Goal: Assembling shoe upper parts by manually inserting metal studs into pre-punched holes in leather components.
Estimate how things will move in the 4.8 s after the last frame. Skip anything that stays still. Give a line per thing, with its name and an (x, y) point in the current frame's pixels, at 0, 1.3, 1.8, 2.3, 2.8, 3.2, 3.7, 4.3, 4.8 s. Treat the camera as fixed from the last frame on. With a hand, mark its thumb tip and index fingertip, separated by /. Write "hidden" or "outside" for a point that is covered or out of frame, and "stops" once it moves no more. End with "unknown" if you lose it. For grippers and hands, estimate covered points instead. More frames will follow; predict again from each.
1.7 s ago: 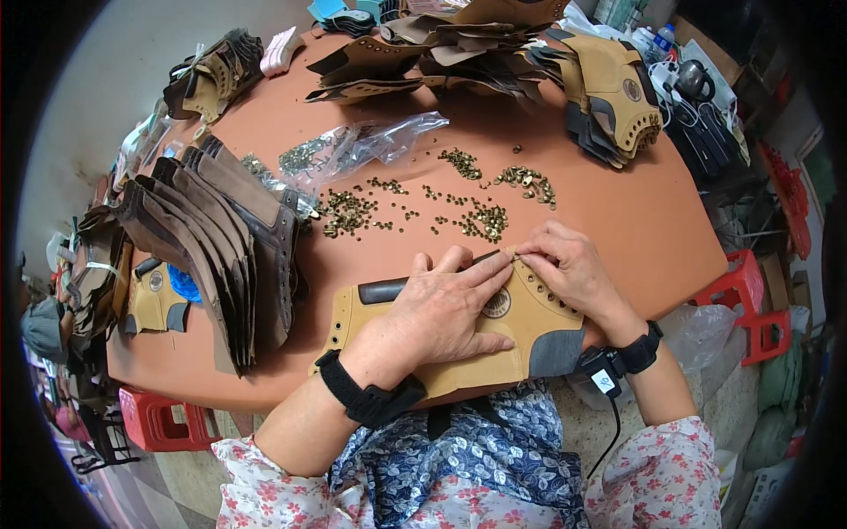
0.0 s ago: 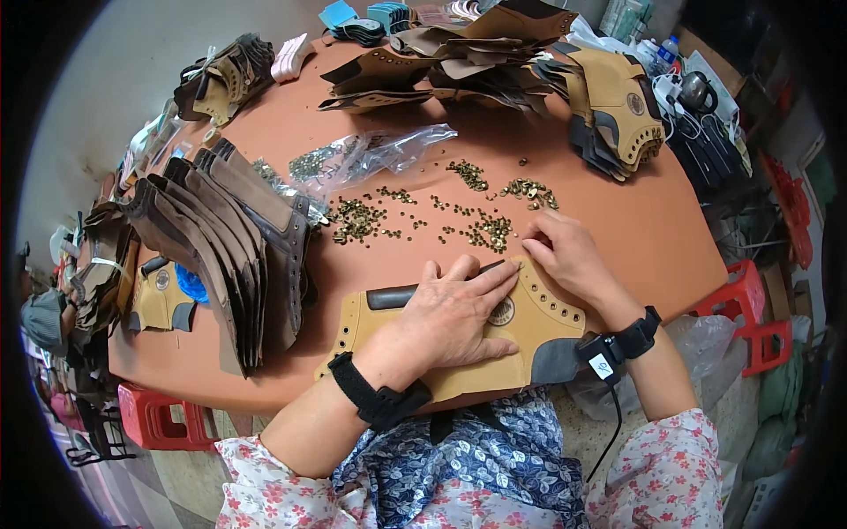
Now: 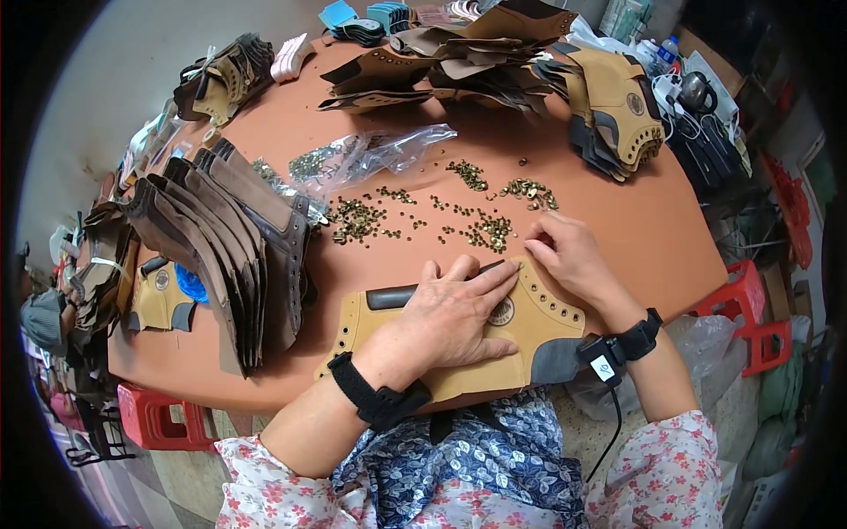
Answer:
brass lace hook stud: hidden hidden hidden hidden hidden hidden (495, 241) (517, 243) (544, 260)
right hand: (530, 242)/(534, 238) (531, 256)/(535, 253) (530, 263)/(533, 258) (528, 270)/(529, 264) (532, 277)/(528, 269) (539, 260)/(535, 255) (502, 245)/(506, 239) (527, 242)/(531, 241) (553, 259)/(554, 257)

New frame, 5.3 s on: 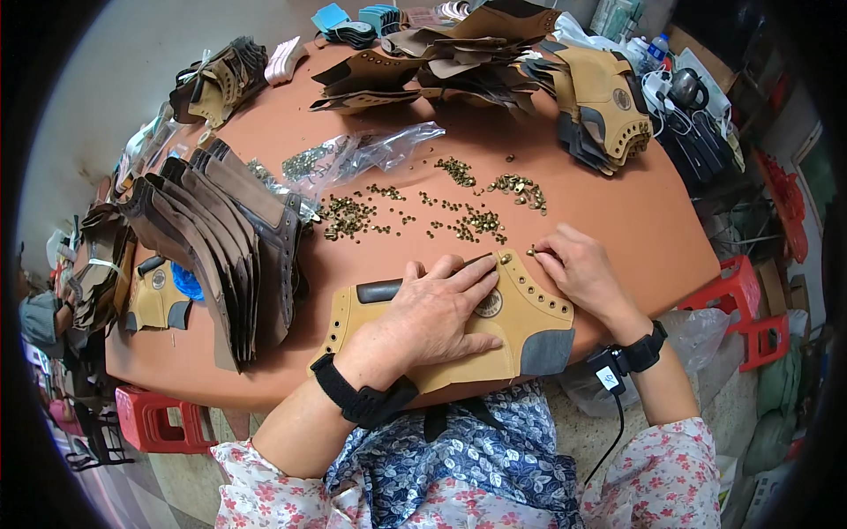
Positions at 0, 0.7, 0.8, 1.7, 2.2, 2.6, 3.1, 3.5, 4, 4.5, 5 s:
brass lace hook stud: (531, 251) (509, 269) stops
right hand: (541, 255)/(544, 250) (520, 272)/(522, 265) (522, 270)/(522, 264) (534, 267)/(529, 260) (541, 248)/(541, 244) (536, 251)/(539, 248) (523, 265)/(522, 261) stops

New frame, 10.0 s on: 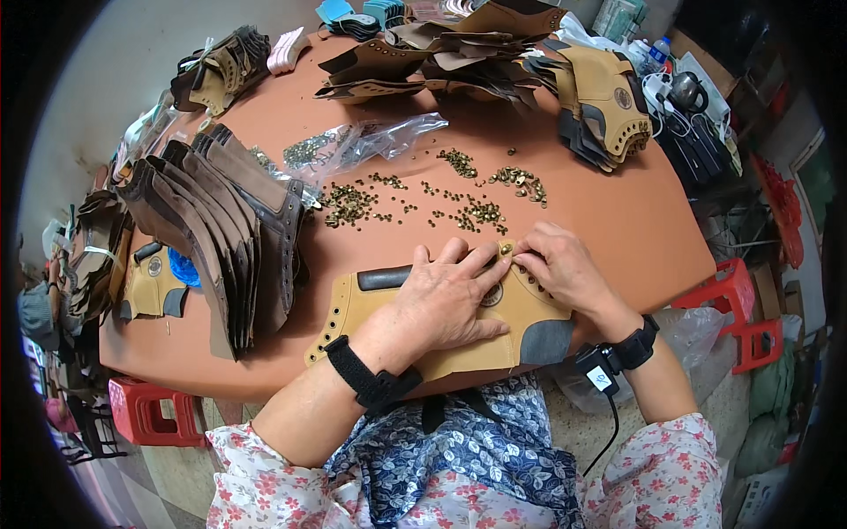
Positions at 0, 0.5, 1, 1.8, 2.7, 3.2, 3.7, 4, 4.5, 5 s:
left hand: (499, 329)/(501, 263) (499, 329)/(502, 261) (498, 329)/(500, 262) (499, 329)/(496, 261) (496, 331)/(490, 256) stops
right hand: (520, 256)/(524, 252) (519, 258)/(525, 253) (524, 258)/(524, 254) (527, 271)/(520, 258) (509, 259)/(520, 252) (527, 256)/(525, 250) (508, 250)/(510, 242) (506, 235)/(509, 230) (528, 248)/(530, 244) (527, 255)/(523, 238)

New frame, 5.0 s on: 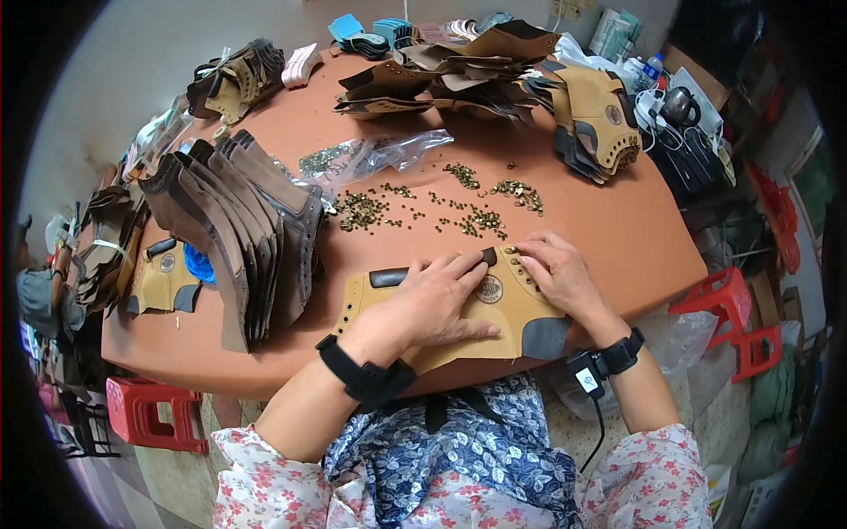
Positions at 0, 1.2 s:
tan leather shoe upper: (453, 308) (505, 308)
brass lace hook stud: (510, 250) (559, 243)
brass lace hook stud: (515, 261) (569, 252)
left hand: (491, 336)/(484, 263) (470, 363)/(479, 302)
right hand: (525, 260)/(520, 245) (565, 337)/(555, 292)

